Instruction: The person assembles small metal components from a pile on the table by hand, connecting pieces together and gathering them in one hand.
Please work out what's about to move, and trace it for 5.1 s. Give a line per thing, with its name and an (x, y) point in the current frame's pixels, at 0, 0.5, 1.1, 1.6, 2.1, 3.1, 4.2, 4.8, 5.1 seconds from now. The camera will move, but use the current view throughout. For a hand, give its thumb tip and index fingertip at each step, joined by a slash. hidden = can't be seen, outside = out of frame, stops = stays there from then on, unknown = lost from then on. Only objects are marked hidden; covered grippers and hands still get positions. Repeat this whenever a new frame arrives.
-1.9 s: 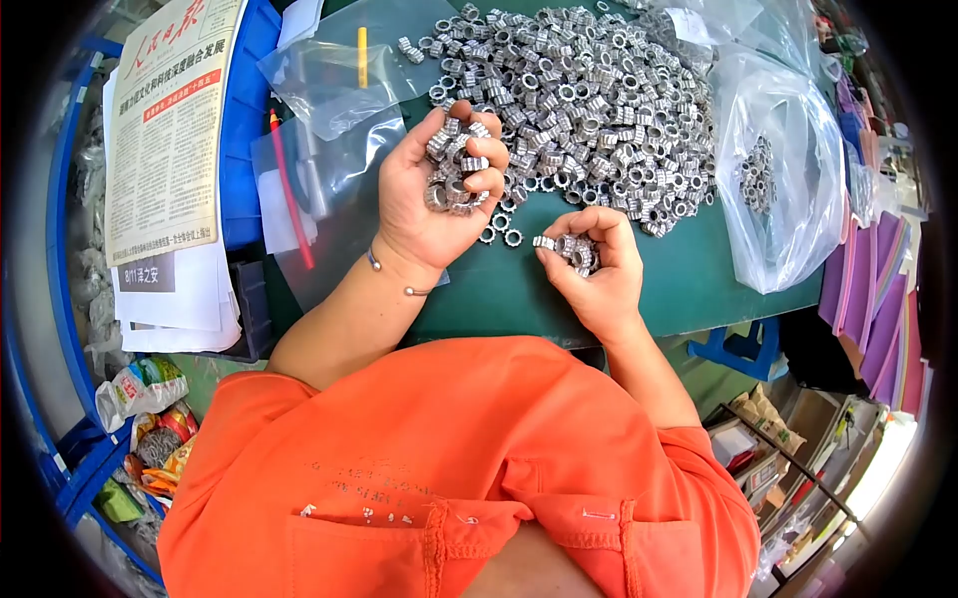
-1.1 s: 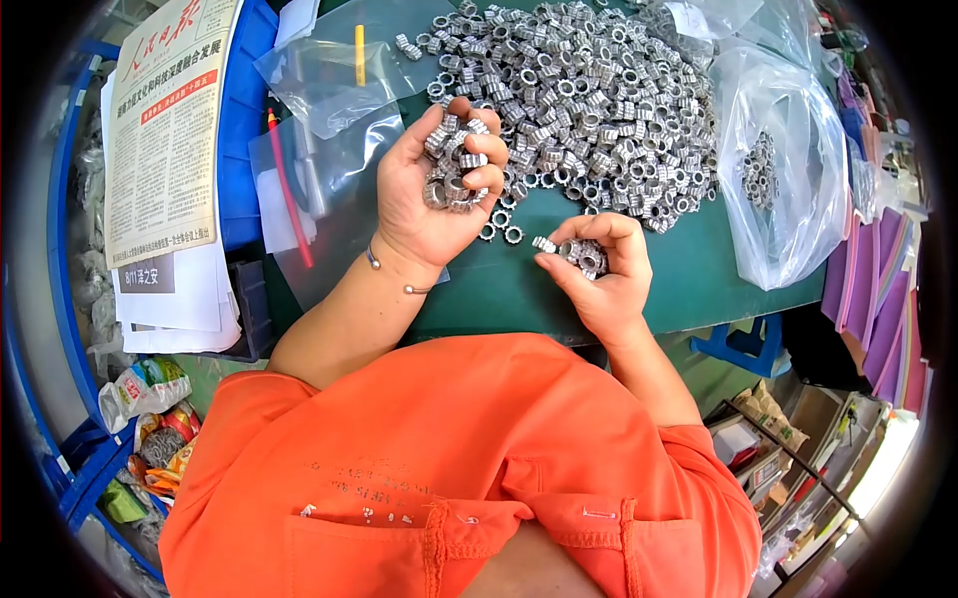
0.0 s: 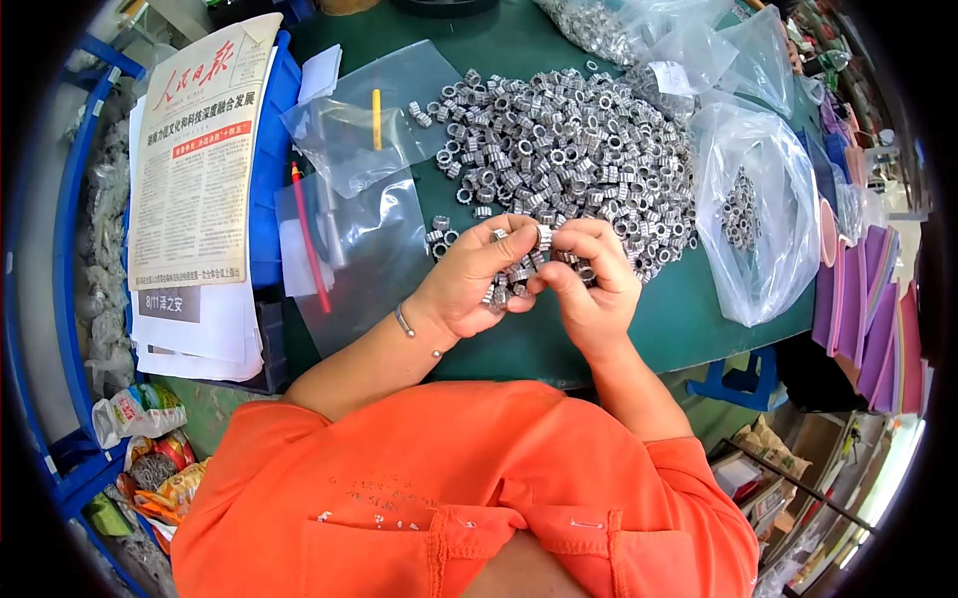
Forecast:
large handful of metal rings: (512, 275) (511, 280) (511, 283) (445, 218) (505, 259) (471, 235) (475, 240) stops
small handful of metal rings: (578, 266) (581, 269) (589, 268) (584, 272) (580, 275) (672, 238) hidden hidden hidden
left hand: (524, 225)/(536, 234) (520, 224)/(545, 236) (527, 228)/(539, 239) (434, 163)/(448, 167) (535, 239)/(537, 238) (459, 186)/(480, 180) (466, 190)/(486, 186) stops
right hand: (544, 259)/(555, 241) (545, 255)/(556, 239) (557, 256)/(569, 241) (523, 263)/(529, 252) (545, 269)/(552, 260) (658, 209)/(664, 198) (647, 246)/(652, 220) (593, 240)/(603, 231) (577, 253)/(590, 241)

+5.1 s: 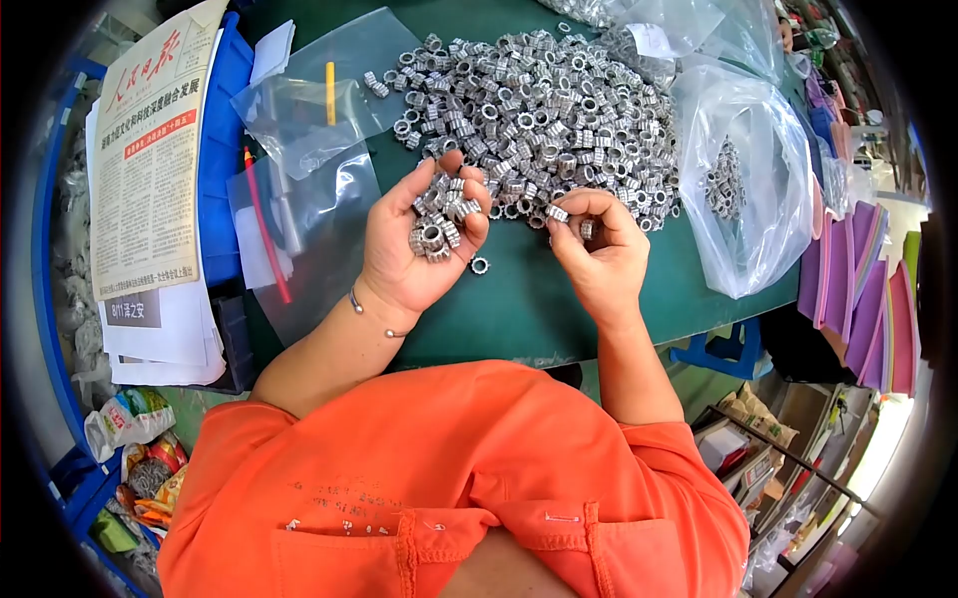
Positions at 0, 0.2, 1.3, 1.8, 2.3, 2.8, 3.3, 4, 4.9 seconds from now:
large handful of metal rings: (440, 217) (436, 213) (422, 203) (420, 200) (422, 201) (421, 200) (387, 200) stops
ribbed metal ring: (557, 214) (555, 217) (583, 225) hidden hidden hidden hidden hidden hidden
ribbed metal ring: hidden hidden hidden (510, 205) (534, 231) (548, 241) (580, 279) hidden hidden
ribbed metal ring: hidden hidden hidden hidden hidden hidden hidden (515, 239) (500, 254)
left hand: (426, 163)/(448, 156) (422, 161)/(444, 154) (405, 151)/(427, 143) (402, 149)/(421, 142) (403, 149)/(422, 142) (402, 147)/(424, 140) (363, 151)/(384, 142) stops
right hand: (550, 225)/(564, 211) (550, 227)/(563, 212) (577, 234)/(570, 210) (520, 217)/(532, 210) (538, 245)/(565, 227) (562, 246)/(565, 227) (585, 245)/(578, 232) (525, 240)/(511, 218) (497, 262)/(503, 248)

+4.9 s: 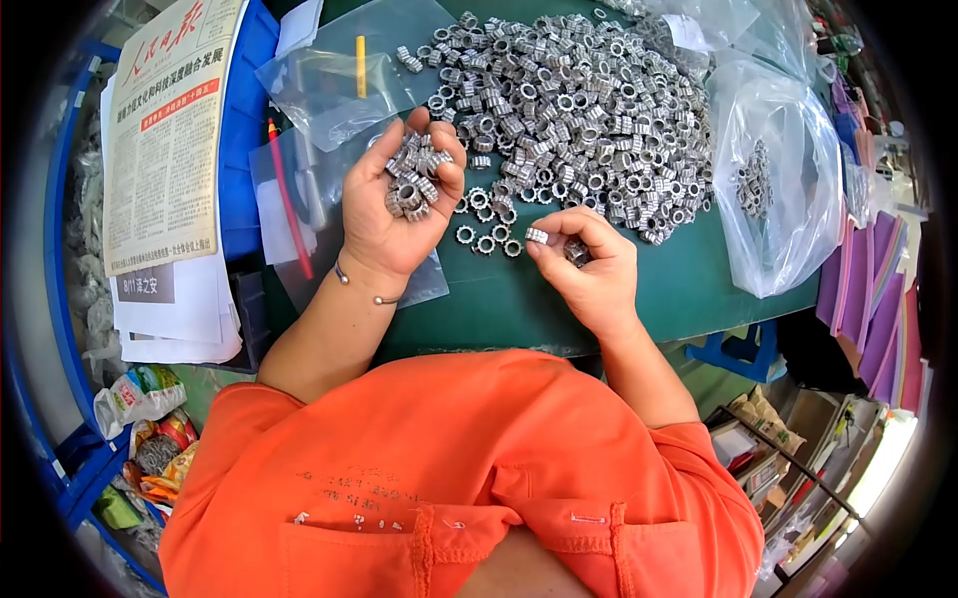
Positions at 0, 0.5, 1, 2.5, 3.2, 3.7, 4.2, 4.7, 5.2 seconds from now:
ribbed metal ring: hidden hidden hidden hidden (504, 210) (532, 231) (560, 242) hidden hidden
ribbed metal ring: hidden hidden hidden hidden hidden (512, 216) (512, 216) (520, 226) (540, 232)
right hand: (533, 245)/(539, 231) (536, 246)/(539, 231) (540, 251)/(539, 232) (537, 249)/(540, 228) (507, 216)/(514, 200) (543, 231)/(532, 213) (560, 227)/(548, 216) (527, 231)/(523, 210) (555, 221)/(533, 212)

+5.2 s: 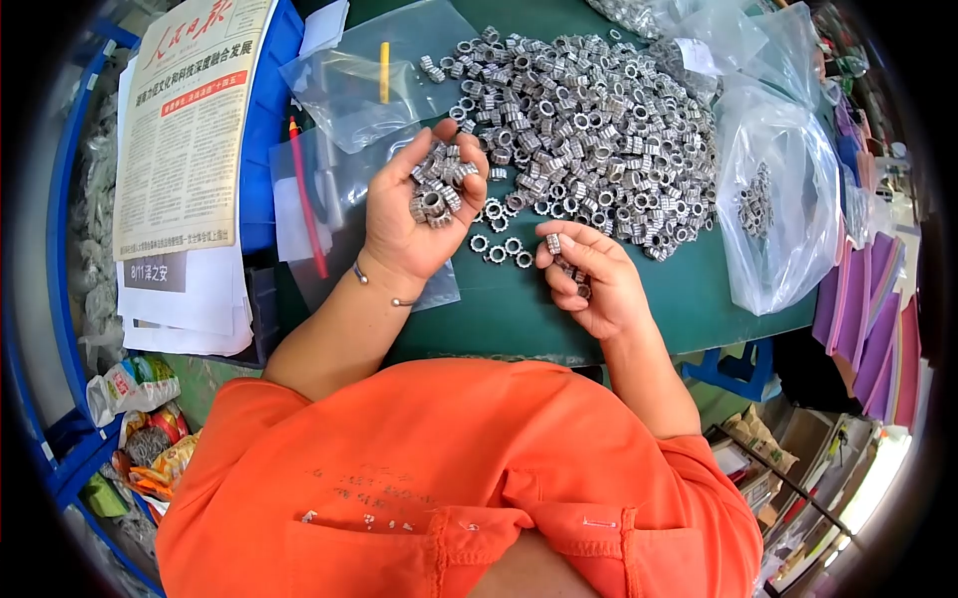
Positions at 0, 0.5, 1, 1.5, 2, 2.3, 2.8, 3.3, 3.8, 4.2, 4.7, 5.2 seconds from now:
ribbed metal ring: (524, 260) (524, 260) (524, 260) (524, 260) (524, 260) (526, 259) (543, 257) (538, 258) hidden hidden hidden hidden
clear plastic bag: hidden hidden hidden hidden hidden hidden hidden outside outside (791, 9) (710, 27) (710, 27)
right hand: (566, 234)/(546, 225) (574, 238)/(553, 234) (567, 250)/(549, 233) (548, 265)/(551, 247) (591, 250)/(585, 261) (521, 268)/(535, 250) (541, 273)/(549, 246) (535, 278)/(536, 253) outside (829, 60)/(810, 62) (737, 185)/(736, 180) (527, 266)/(541, 256)

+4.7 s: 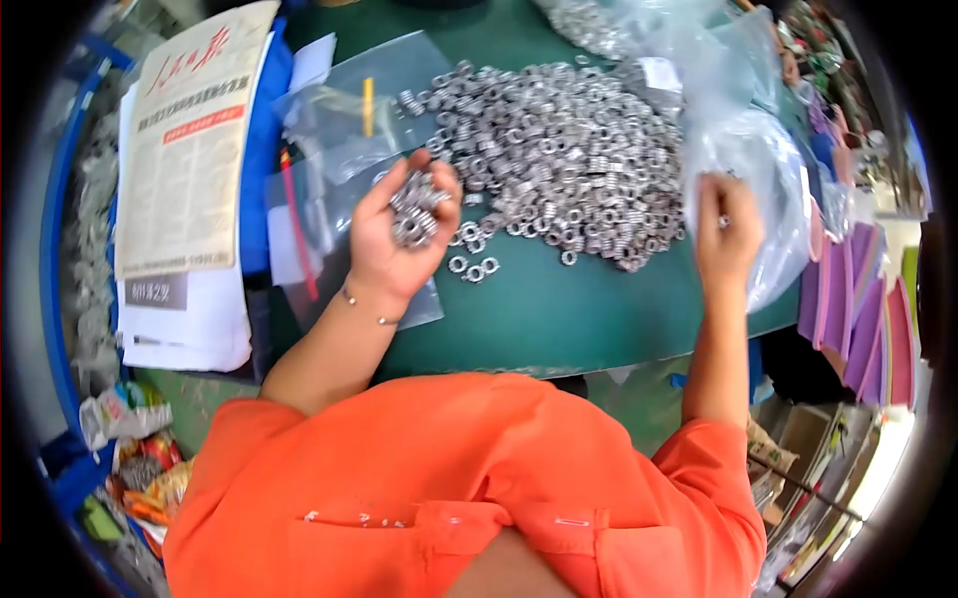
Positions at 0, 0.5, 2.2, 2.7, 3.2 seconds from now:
ribbed metal ring: (489, 265) (489, 265) (471, 274) (504, 295) (503, 298)
right hand: (696, 192)/(696, 187) (503, 283)/(515, 272) (475, 285)/(478, 264) (489, 306)/(496, 283) (489, 306)/(500, 288)

